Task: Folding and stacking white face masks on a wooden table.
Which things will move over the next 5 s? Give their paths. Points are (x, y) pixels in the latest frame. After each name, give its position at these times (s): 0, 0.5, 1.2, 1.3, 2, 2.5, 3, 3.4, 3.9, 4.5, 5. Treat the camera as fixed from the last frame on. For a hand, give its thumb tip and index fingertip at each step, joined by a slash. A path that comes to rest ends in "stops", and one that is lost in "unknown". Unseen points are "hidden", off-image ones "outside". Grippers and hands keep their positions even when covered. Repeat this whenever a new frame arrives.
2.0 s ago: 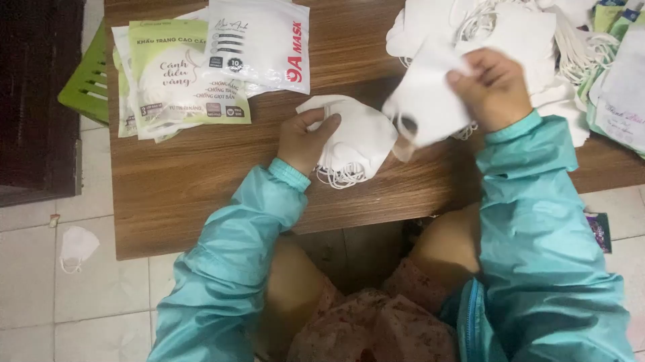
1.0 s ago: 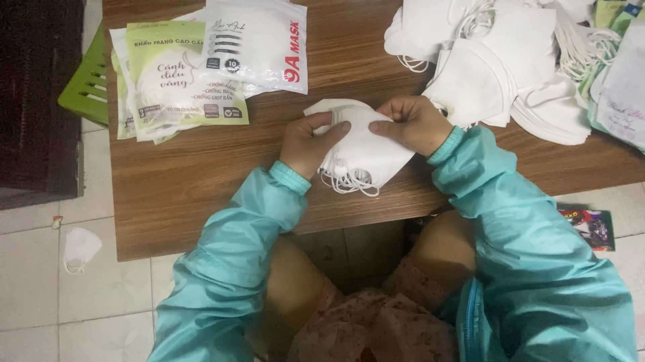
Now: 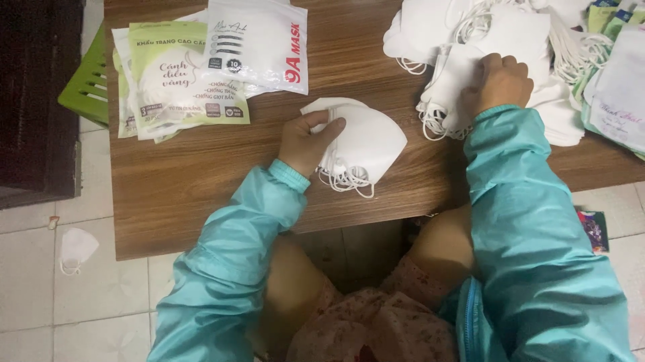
stack of white face masks: (361, 141) (359, 144) (336, 139) (338, 140) (353, 139) (388, 152) (341, 128) (332, 128) (308, 100) (311, 107) (327, 131)
white face mask: (456, 82) (457, 80) (382, 135) (373, 137) hidden hidden hidden hidden hidden hidden hidden
small stack of white face masks: hidden hidden hidden hidden hidden hidden hidden hidden hidden (375, 114) (391, 132)
left hand: (343, 122)/(340, 115) (346, 126)/(342, 116) (335, 114)/(335, 111) (338, 116)/(339, 114) (336, 116)/(336, 113) (376, 127)/(369, 123) (316, 111)/(317, 102) (319, 114)/(282, 76) (296, 103)/(293, 87) (302, 105)/(300, 95) (326, 116)/(324, 115)
right hand: (472, 90)/(485, 65) (470, 77)/(475, 70) (387, 116)/(389, 108) (380, 120)/(382, 112) (368, 116)/(367, 93) (367, 121)/(363, 82) (361, 129)/(350, 76) (343, 125)/(347, 117) (348, 93)/(354, 90) (351, 141)/(381, 137) (375, 129)/(382, 94)

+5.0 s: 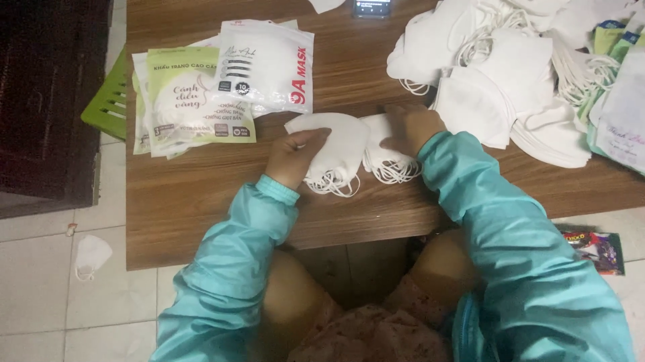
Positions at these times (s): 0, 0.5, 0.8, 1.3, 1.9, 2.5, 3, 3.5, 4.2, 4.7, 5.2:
stack of white face masks: (333, 146) (334, 145) (334, 145) (327, 142) (342, 147) (345, 151) (342, 151) (334, 143) (343, 146) (347, 151) (340, 146)
white face mask: hidden hidden (386, 136) (384, 132) (346, 154) (348, 157) (346, 157) hidden hidden hidden hidden
white face mask: hidden hidden hidden hidden hidden hidden (390, 137) (407, 100) (366, 149) (360, 158) hidden
left hand: (331, 132)/(330, 130) (326, 132)/(326, 129) (326, 130)/(327, 127) (333, 128)/(326, 124) (326, 128)/(328, 127) (331, 130)/(333, 131) (330, 129)/(331, 130) (318, 125)/(324, 127) (337, 128)/(340, 130) (337, 131)/(342, 134) (324, 126)/(328, 126)
right hand: (382, 143)/(388, 109) (386, 142)/(389, 109) (387, 135)/(387, 117) (396, 114)/(393, 105) (383, 141)/(388, 110) (389, 145)/(392, 110) (386, 144)/(393, 123) (421, 84)/(430, 81) (370, 132)/(372, 126) (362, 136)/(363, 132) (390, 146)/(395, 117)

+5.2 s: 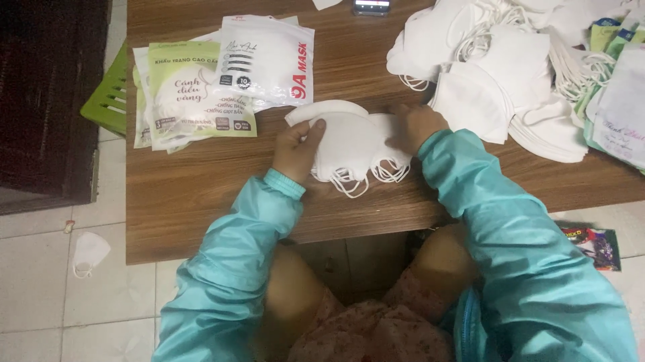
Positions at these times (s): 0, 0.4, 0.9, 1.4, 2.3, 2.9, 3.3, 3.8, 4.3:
small stack of white face masks: (389, 143) (389, 143) (389, 143) (389, 143) (389, 143) (386, 145) (389, 151) (424, 111) (428, 114)
white face mask: hidden (389, 136) (405, 96) (368, 141) (349, 146) hidden hidden hidden hidden
right hand: (388, 143)/(394, 113) (389, 139)/(392, 111) (420, 84)/(420, 76) (374, 122)/(373, 121) (381, 119)/(379, 115) (379, 143)/(387, 111) (373, 149)/(381, 126) (433, 106)/(435, 80) (445, 104)/(441, 89)

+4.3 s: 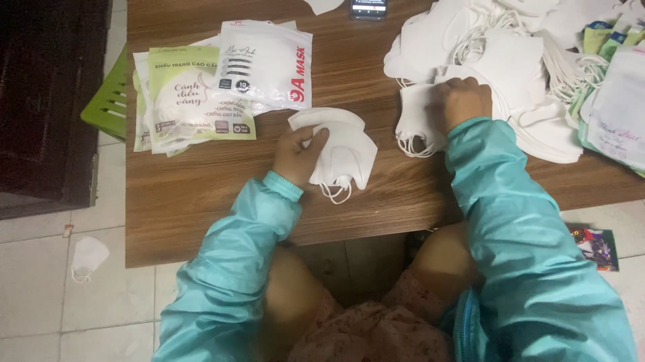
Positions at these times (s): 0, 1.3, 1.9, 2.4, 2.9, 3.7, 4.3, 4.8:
stack of white face masks: (341, 148) (341, 149) (346, 152) (352, 152) (354, 153) (354, 161) (343, 155) (350, 158)
white face mask: (423, 109) (371, 151) (361, 155) hidden hidden hidden hidden hidden
white face mask: hidden hidden hidden hidden (424, 112) (423, 91) (376, 148) (367, 155)
left hand: (328, 122)/(325, 123) (330, 124)/(328, 127) (335, 124)/(343, 130) (343, 131)/(341, 130) (344, 133)/(342, 133) (341, 141)/(343, 141) (336, 124)/(345, 130) (341, 127)/(348, 129)
right hand: (442, 107)/(438, 92) (370, 135)/(370, 129) (359, 140)/(359, 136) (398, 107)/(402, 99) (441, 112)/(433, 85) (424, 86)/(440, 75) (371, 132)/(371, 130) (363, 142)/(364, 141)

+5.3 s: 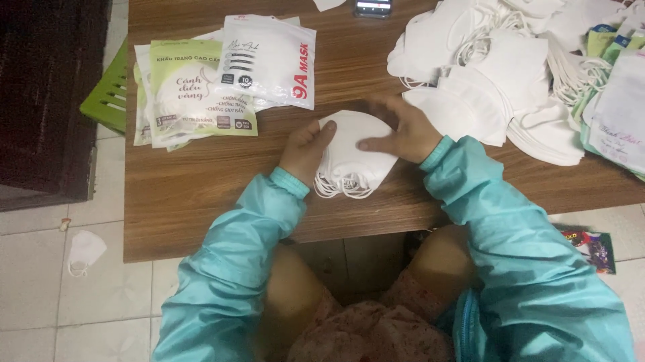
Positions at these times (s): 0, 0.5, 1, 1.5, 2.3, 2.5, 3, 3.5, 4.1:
stack of white face masks: (355, 151) (358, 150) (342, 142) (343, 144) (341, 149) (350, 149) (347, 138) (336, 141) (349, 139)
small stack of white face masks: (437, 111) (437, 111) (437, 111) (420, 117) hidden hidden hidden hidden hidden
white face mask: hidden hidden hidden hidden (376, 144) (368, 148) (355, 134) (377, 95) (361, 136)
left hand: (333, 124)/(342, 124) (349, 145)/(358, 132) (326, 131)/(331, 116) (333, 129)/(336, 121) (343, 127)/(347, 125) (340, 126)/(346, 126) (319, 116)/(326, 114) (315, 112)/(322, 111) (325, 117)/(333, 117)
right hand: (360, 146)/(368, 103) (366, 141)/(368, 130) (436, 118)/(444, 88) (438, 109)/(444, 89) (377, 135)/(375, 118) (366, 138)/(366, 116) (384, 136)/(387, 103) (412, 98)/(409, 94) (395, 126)/(393, 124)

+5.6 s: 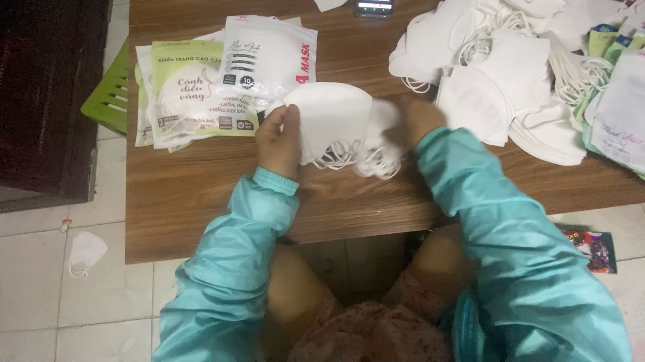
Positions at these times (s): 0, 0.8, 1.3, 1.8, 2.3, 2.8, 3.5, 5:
stack of white face masks: (328, 121) (342, 128) (343, 138) (351, 141) (351, 137) (349, 136) (337, 137) (352, 140)
small stack of white face masks: (383, 136) (429, 106) stops
white face mask: hidden (425, 84) (372, 139) (364, 143) hidden hidden hidden hidden
white face mask: hidden hidden hidden hidden (425, 99) (421, 99) (387, 138) (356, 141)
left hand: (290, 107)/(302, 108) (313, 112)/(323, 114) (323, 118)/(330, 122) (339, 123)/(339, 124) (330, 120)/(333, 120) (330, 119)/(327, 119) (331, 118)/(330, 118) (331, 121)/(333, 120)
right hand: (388, 135)/(394, 106) (447, 72)/(455, 69) (379, 123)/(379, 118) (371, 127)/(371, 124) (443, 123)/(442, 80) (442, 95)/(437, 78) (390, 122)/(390, 113) (446, 105)/(437, 72)

